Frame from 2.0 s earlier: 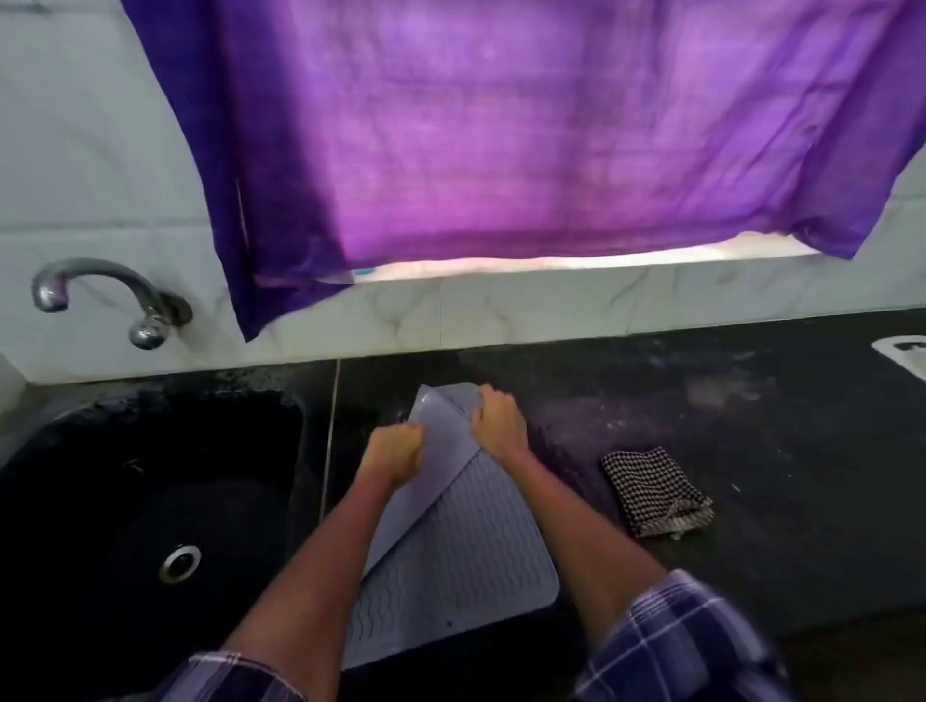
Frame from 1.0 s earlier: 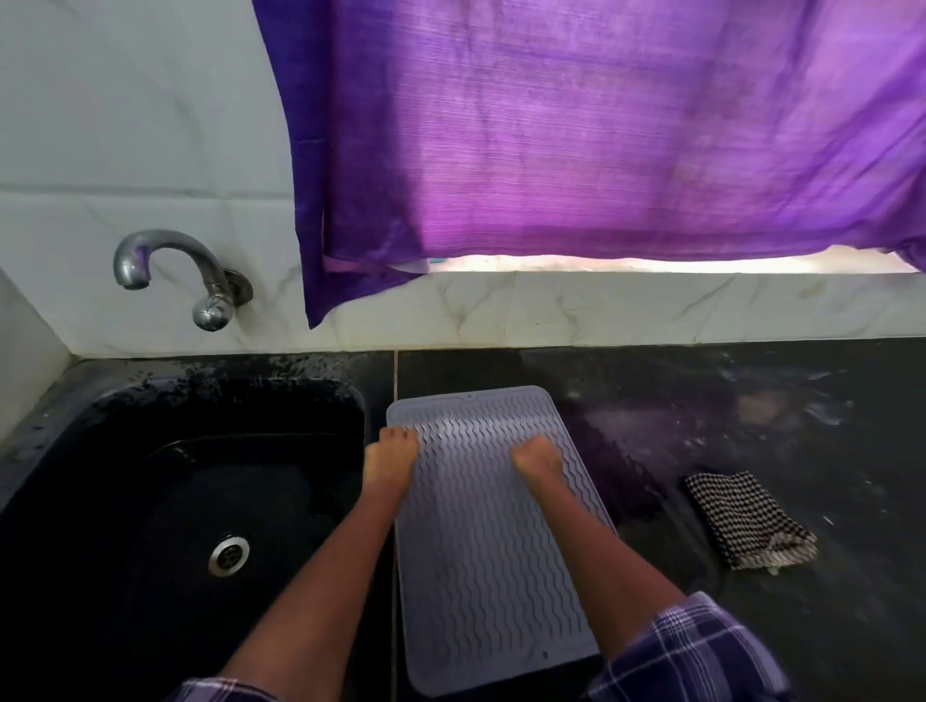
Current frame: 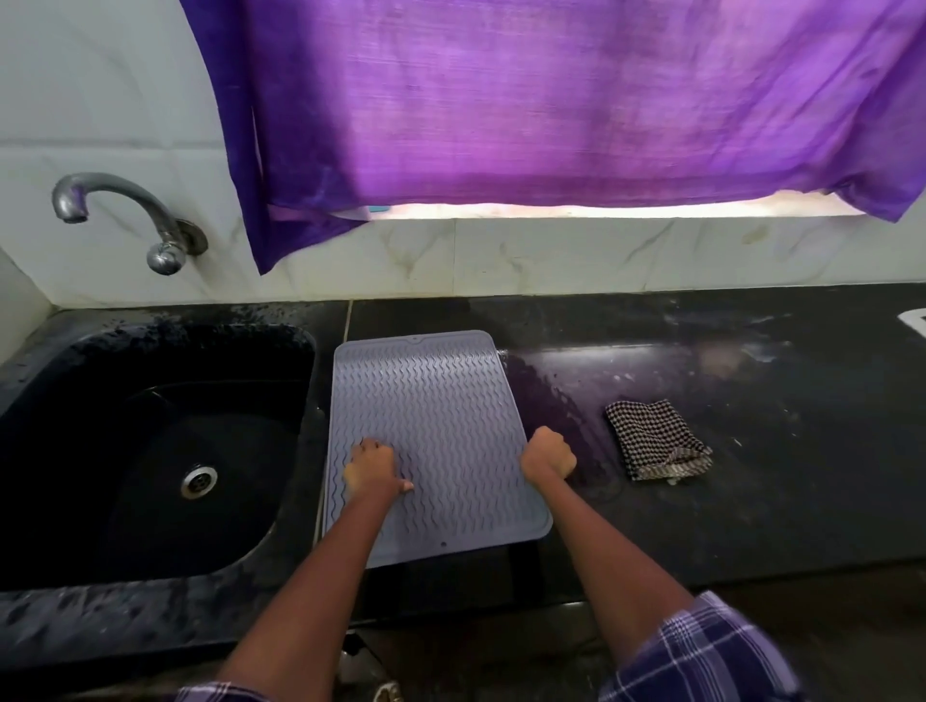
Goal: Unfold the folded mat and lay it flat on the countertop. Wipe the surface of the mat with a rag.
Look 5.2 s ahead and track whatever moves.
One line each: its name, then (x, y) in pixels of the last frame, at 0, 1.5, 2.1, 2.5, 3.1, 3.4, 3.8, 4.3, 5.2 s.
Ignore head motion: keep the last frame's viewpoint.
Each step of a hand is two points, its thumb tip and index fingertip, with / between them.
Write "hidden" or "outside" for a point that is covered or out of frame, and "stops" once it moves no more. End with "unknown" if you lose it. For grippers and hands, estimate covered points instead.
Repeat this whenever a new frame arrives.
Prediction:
grey ribbed silicone mat: (430, 437) (433, 444) (431, 444) (431, 444) (431, 444) (434, 450) (438, 454) stops
black and white checkered rag: (658, 440) (658, 440) (658, 440) (663, 422) (432, 343) (381, 363) (377, 357) (378, 368) (371, 373)
left hand: (411, 480)/(377, 444) (407, 499)/(387, 455) (439, 479)/(431, 438) (442, 479)/(429, 432) (316, 412)/(320, 398) (338, 371)/(341, 330) (346, 373)/(349, 328) (344, 372)/(346, 315) (345, 373)/(353, 320)
right hand: (542, 446)/(540, 446) (570, 458)/(573, 444) (539, 425)/(546, 417) (653, 410)/(660, 406) (430, 333)/(431, 320) (362, 359)/(361, 352) (366, 358)/(367, 349) (367, 371)/(365, 359) (365, 379)/(362, 369)

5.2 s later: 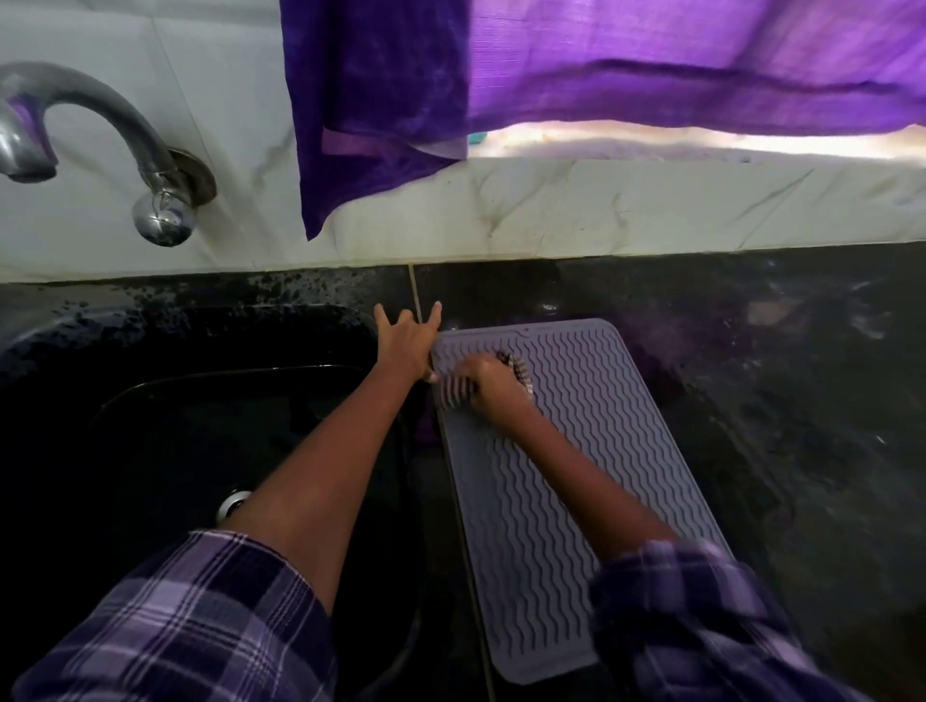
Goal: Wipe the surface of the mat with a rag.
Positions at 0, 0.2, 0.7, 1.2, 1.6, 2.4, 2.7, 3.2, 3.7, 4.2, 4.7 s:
grey ribbed silicone mat: (564, 478) (561, 480) (564, 471) (563, 467) (568, 463) (576, 475) (579, 476) (575, 477) (577, 482) (579, 485) (580, 490)
black and white checkered rag: (480, 381) (479, 411) (490, 459) (501, 492) (522, 502) (538, 604) (569, 681) (590, 687) (586, 609) (576, 605) (584, 501)
left hand: (434, 375)/(435, 301) (436, 372)/(443, 315) (432, 367)/(430, 363) (446, 378)/(438, 356) (461, 439)/(445, 417) (477, 497)/(479, 485) (490, 535)/(478, 508) (491, 555)/(479, 510) (492, 561)/(480, 516) (492, 562)/(479, 518) (459, 498)/(456, 462)
right hand: (472, 388)/(459, 371) (476, 402)/(461, 394) (492, 446)/(470, 440) (500, 483)/(485, 481) (510, 505)/(502, 499) (524, 582)/(502, 571) (564, 649)/(540, 636) (580, 647)/(570, 645) (565, 593)/(550, 572) (543, 601)/(532, 578) (559, 491)/(552, 472)

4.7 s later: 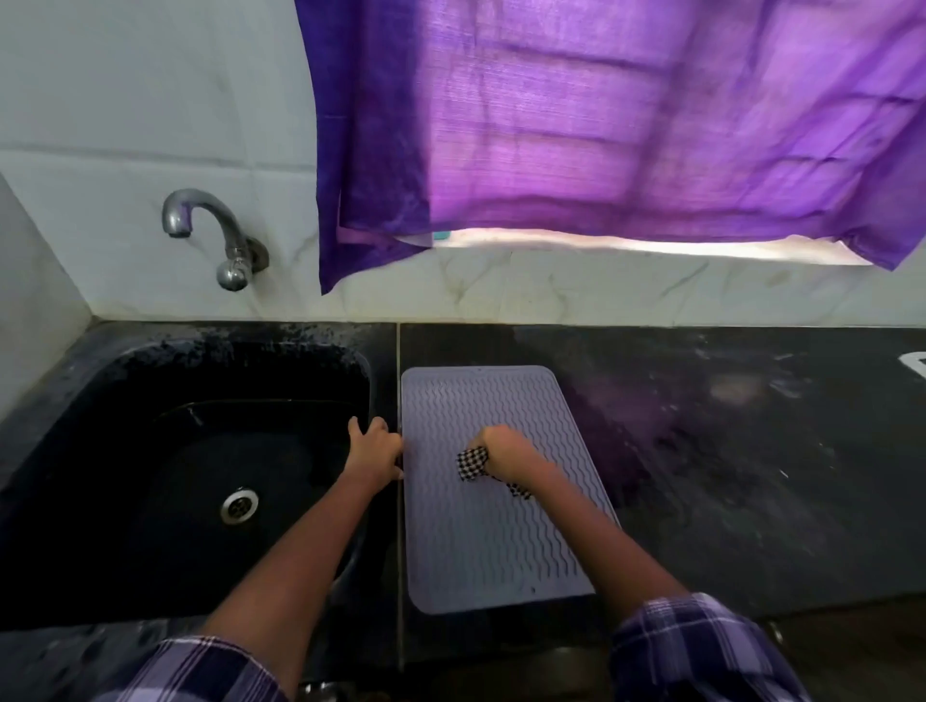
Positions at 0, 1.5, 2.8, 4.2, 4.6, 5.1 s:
black and white checkered rag: (485, 468) (459, 422) (453, 454) (478, 550) (471, 582) (518, 577)
left hand: (401, 473)/(404, 451) (408, 421)/(412, 382) (416, 456)/(415, 421) (422, 524)/(424, 486) stops
right hand: (473, 467)/(474, 460) (446, 416)/(445, 413) (450, 446)/(451, 450) (466, 551)/(454, 532) (466, 582)/(449, 564) (519, 564)/(509, 561)

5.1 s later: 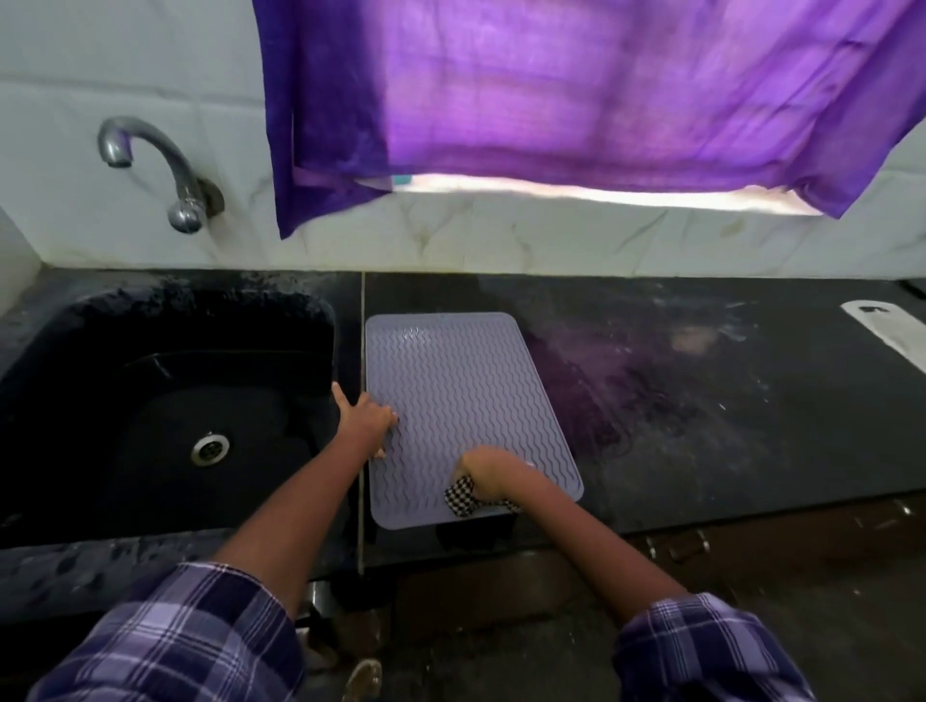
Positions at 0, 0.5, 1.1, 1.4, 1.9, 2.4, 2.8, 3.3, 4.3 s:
black and white checkered rag: (472, 495) (456, 364) (434, 335) (439, 353) (426, 377) (428, 381) (436, 341) (427, 361) (458, 480)
left hand: (379, 454)/(386, 423) (380, 367)/(385, 350) (386, 369)/(388, 342) (387, 368)/(385, 346) (393, 369)/(389, 332) (394, 367)/(377, 298) (392, 370)/(383, 305) (403, 405)/(407, 357) (404, 438)/(395, 379)
right hand: (472, 484)/(464, 483) (450, 353)/(442, 351) (423, 339)/(427, 336) (425, 352)/(424, 352) (420, 374)/(418, 377) (422, 377)/(418, 375) (431, 342)/(423, 337) (417, 357)/(418, 355) (456, 484)/(440, 475)

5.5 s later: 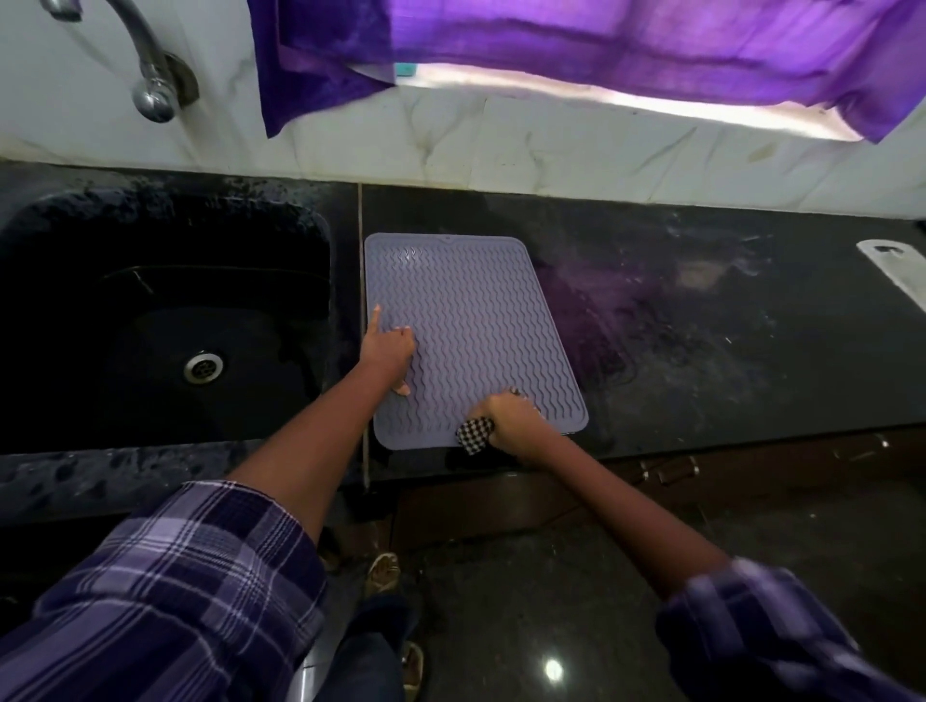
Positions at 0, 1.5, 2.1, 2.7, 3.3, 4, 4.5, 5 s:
grey ribbed silicone mat: (463, 333) (466, 338) (466, 338) (466, 338) (463, 352) stops
black and white checkered rag: (483, 428) (516, 380) (483, 304) (495, 270) (452, 241) (480, 252) (476, 255) (488, 282)
left hand: (408, 396)/(398, 333) (498, 360)/(497, 357) (465, 285)/(478, 288) (427, 261)/(405, 268) (410, 292)/(407, 245) (432, 303)/(433, 249) stops
right hand: (489, 428)/(468, 420) (500, 380)/(484, 356) (504, 310)/(502, 297) (494, 278)/(493, 260) (440, 246)/(423, 237) (468, 249)/(452, 242) (457, 250)/(451, 252) (459, 282)/(450, 284)

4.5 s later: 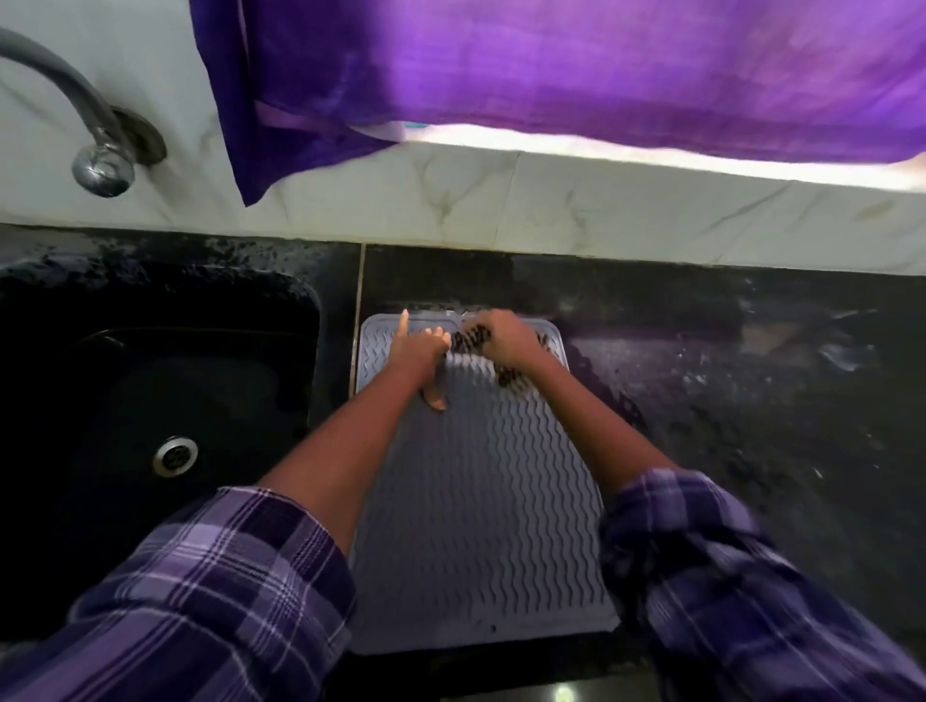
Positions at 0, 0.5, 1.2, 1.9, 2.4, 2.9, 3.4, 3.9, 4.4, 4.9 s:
black and white checkered rag: (495, 352) (508, 392) (503, 423) (495, 454) (503, 528) (496, 601) (564, 601) (564, 529) (540, 340) (534, 398)
left hand: (441, 410)/(446, 332) (444, 404)/(443, 336) (438, 458)/(437, 413) (435, 520)/(432, 436) (430, 559)/(429, 480) (428, 561)/(431, 466) (430, 565)/(429, 476) (430, 532)/(429, 472) (455, 388)/(452, 331) (457, 388)/(446, 336)
right hand: (472, 346)/(464, 345) (472, 391)/(460, 391) (486, 417)/(463, 404) (474, 450)/(458, 436) (480, 524)/(463, 506) (468, 618)/(425, 607) (549, 606)/(513, 582) (540, 510)/(520, 487) (516, 338)/(494, 324) (522, 390)/(490, 388)

